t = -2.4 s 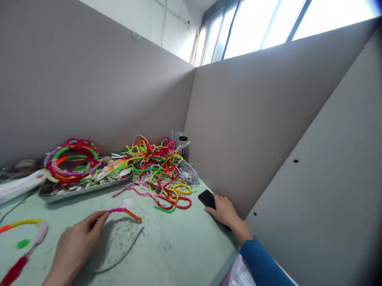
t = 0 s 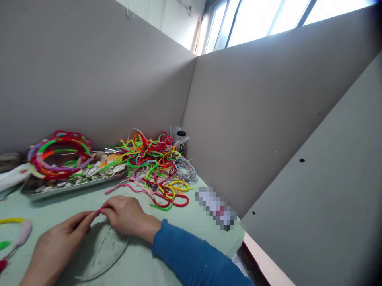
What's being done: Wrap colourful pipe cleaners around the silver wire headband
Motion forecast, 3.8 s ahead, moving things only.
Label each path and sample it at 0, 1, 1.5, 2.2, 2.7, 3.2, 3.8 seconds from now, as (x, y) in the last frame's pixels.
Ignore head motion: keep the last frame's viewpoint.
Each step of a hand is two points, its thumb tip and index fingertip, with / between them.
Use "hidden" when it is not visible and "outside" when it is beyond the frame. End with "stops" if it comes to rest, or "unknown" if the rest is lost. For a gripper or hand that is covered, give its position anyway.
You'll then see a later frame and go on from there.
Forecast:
silver wire headband with pink and orange wrapping: (99, 211) (102, 208) (109, 205) (106, 207) (96, 215) (102, 216) (92, 214)
right hand: (102, 211)/(101, 209) (106, 209)/(106, 207) (112, 206)/(112, 204) (112, 206)/(110, 208) (105, 210)/(104, 210) (129, 172)/(129, 164) (99, 209)/(104, 212)

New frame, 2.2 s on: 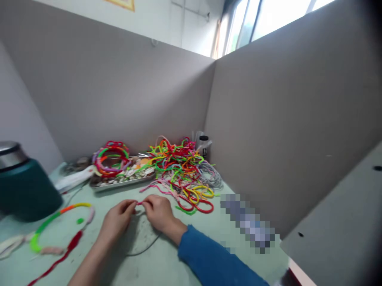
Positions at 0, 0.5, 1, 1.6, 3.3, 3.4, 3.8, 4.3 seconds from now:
silver wire headband with pink and orange wrapping: (139, 203) (133, 209) (137, 210) (130, 207) (138, 211) stops
thin pink pipe cleaner: (153, 187) (153, 187) (153, 187) (153, 187) (152, 187) (155, 188) (150, 204) (144, 205)
left hand: (136, 203)/(137, 205) (132, 207)/(135, 212) (134, 209)/(136, 214) (129, 205)/(131, 209) (135, 210)/(136, 216) stops
right hand: (143, 203)/(142, 205) (138, 206)/(138, 205) (156, 174)/(157, 167) (134, 204)/(138, 207) (176, 164)/(173, 164) (175, 165)/(172, 165) (172, 172)/(169, 172) (186, 155)/(183, 153)

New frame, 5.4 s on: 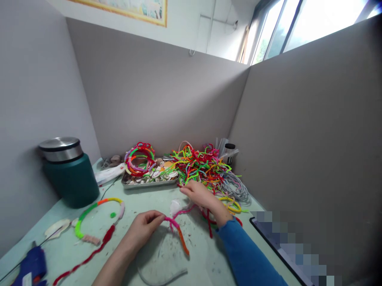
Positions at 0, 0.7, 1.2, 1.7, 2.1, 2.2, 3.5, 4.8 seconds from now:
silver wire headband with pink and orange wrapping: (168, 219) (168, 217) (167, 219) (169, 224) (174, 231) (171, 228) (166, 211) (166, 215)
neon green pipe cleaner: hidden (175, 185) (171, 199) (184, 198) (188, 202) (185, 201) (175, 180) (165, 181)
left hand: (169, 214)/(167, 222) (166, 213)/(166, 221) (168, 216)/(165, 224) (169, 221)/(167, 223) (174, 228)/(170, 232) (171, 223)/(168, 228) (163, 214)/(162, 210) (164, 214)/(164, 222)
right hand: (182, 190)/(185, 197) (161, 201)/(157, 200) (181, 182)/(180, 179) (204, 173)/(204, 171) unknown

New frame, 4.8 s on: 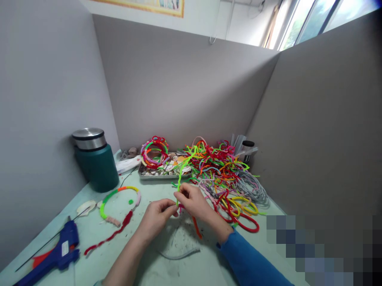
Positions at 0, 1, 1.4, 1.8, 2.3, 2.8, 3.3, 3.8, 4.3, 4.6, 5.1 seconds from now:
silver wire headband with pink and orange wrapping: (180, 207) (178, 207) (180, 207) (182, 207) (183, 206) (186, 210) (187, 210) (189, 214) (189, 213) (190, 214) (172, 196)
neon green pipe cleaner: (180, 174) (160, 167) (175, 168) (175, 168) (177, 169) (173, 180) (171, 188) (169, 191) (168, 194) (171, 200) (169, 211)
thin pink pipe cleaner: (203, 205) (203, 205) (203, 205) (203, 205) (203, 205) (203, 205) (203, 205) (203, 205) (203, 205) (203, 205) (182, 200)
left hand: (179, 206)/(179, 213) (179, 209)/(180, 212) (179, 207)/(179, 215) (178, 206)/(179, 213) (178, 208)/(179, 212) (178, 212)/(180, 214) (179, 213)/(183, 208) (181, 215)/(187, 215) (182, 214)/(187, 215) (184, 214)/(188, 216) (168, 197)/(166, 201)
right hand: (178, 194)/(182, 199) (177, 196)/(180, 200) (178, 193)/(183, 199) (179, 193)/(183, 198) (178, 193)/(184, 197) (178, 200)/(185, 202) (177, 205)/(182, 214) (177, 209)/(183, 221) (178, 216)/(179, 220) (182, 227)/(182, 229) (182, 189)/(180, 195)

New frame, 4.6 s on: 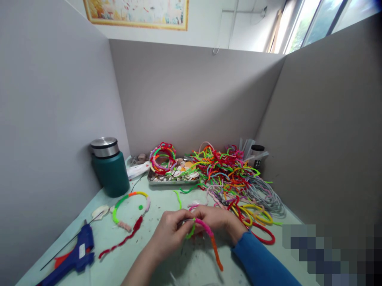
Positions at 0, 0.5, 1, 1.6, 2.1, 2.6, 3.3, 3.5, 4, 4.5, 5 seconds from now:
silver wire headband with pink and orange wrapping: (199, 222) (180, 202) (181, 202) (181, 204) (181, 207) (181, 208) (182, 209) (182, 208) (184, 207) stops
neon green pipe cleaner: (180, 207) (179, 217) (179, 216) (178, 216) (178, 214) (175, 196) (175, 200) (175, 200) (179, 212) (184, 221) (182, 224)
thin pink pipe cleaner: (194, 207) (191, 207) (215, 206) stops
left hand: (193, 221)/(198, 224) (177, 203)/(175, 207) (178, 203)/(177, 204) (181, 207)/(179, 202) (182, 208)/(178, 201) (182, 207)/(177, 202) (179, 216)/(181, 218) (179, 215)/(181, 217) (179, 215)/(181, 217) (180, 218)/(181, 217) (181, 211)/(182, 210)
right hand: (192, 234)/(192, 237) (190, 195)/(189, 201) (180, 219)/(180, 219) (182, 206)/(181, 208) (183, 207)/(181, 211) (184, 208)/(181, 211) (187, 209)/(183, 211) (187, 208)/(184, 210) (188, 209)/(184, 211) (187, 210)/(183, 213) (187, 207)/(183, 210)

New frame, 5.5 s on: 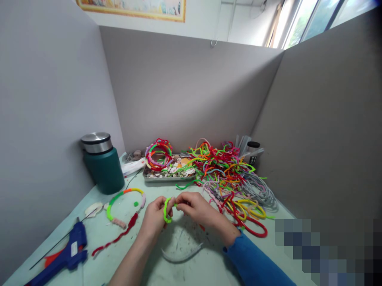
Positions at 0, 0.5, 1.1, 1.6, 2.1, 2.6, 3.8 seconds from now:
neon green pipe cleaner: (166, 213) (165, 212) (159, 209) (149, 208) (145, 224) (136, 205) (140, 204)
left hand: (176, 199)/(171, 211) (174, 198)/(167, 211) (168, 194)/(170, 203) (157, 189)/(168, 199) (175, 198)/(172, 202) (173, 196)/(169, 208) (174, 197)/(171, 203)

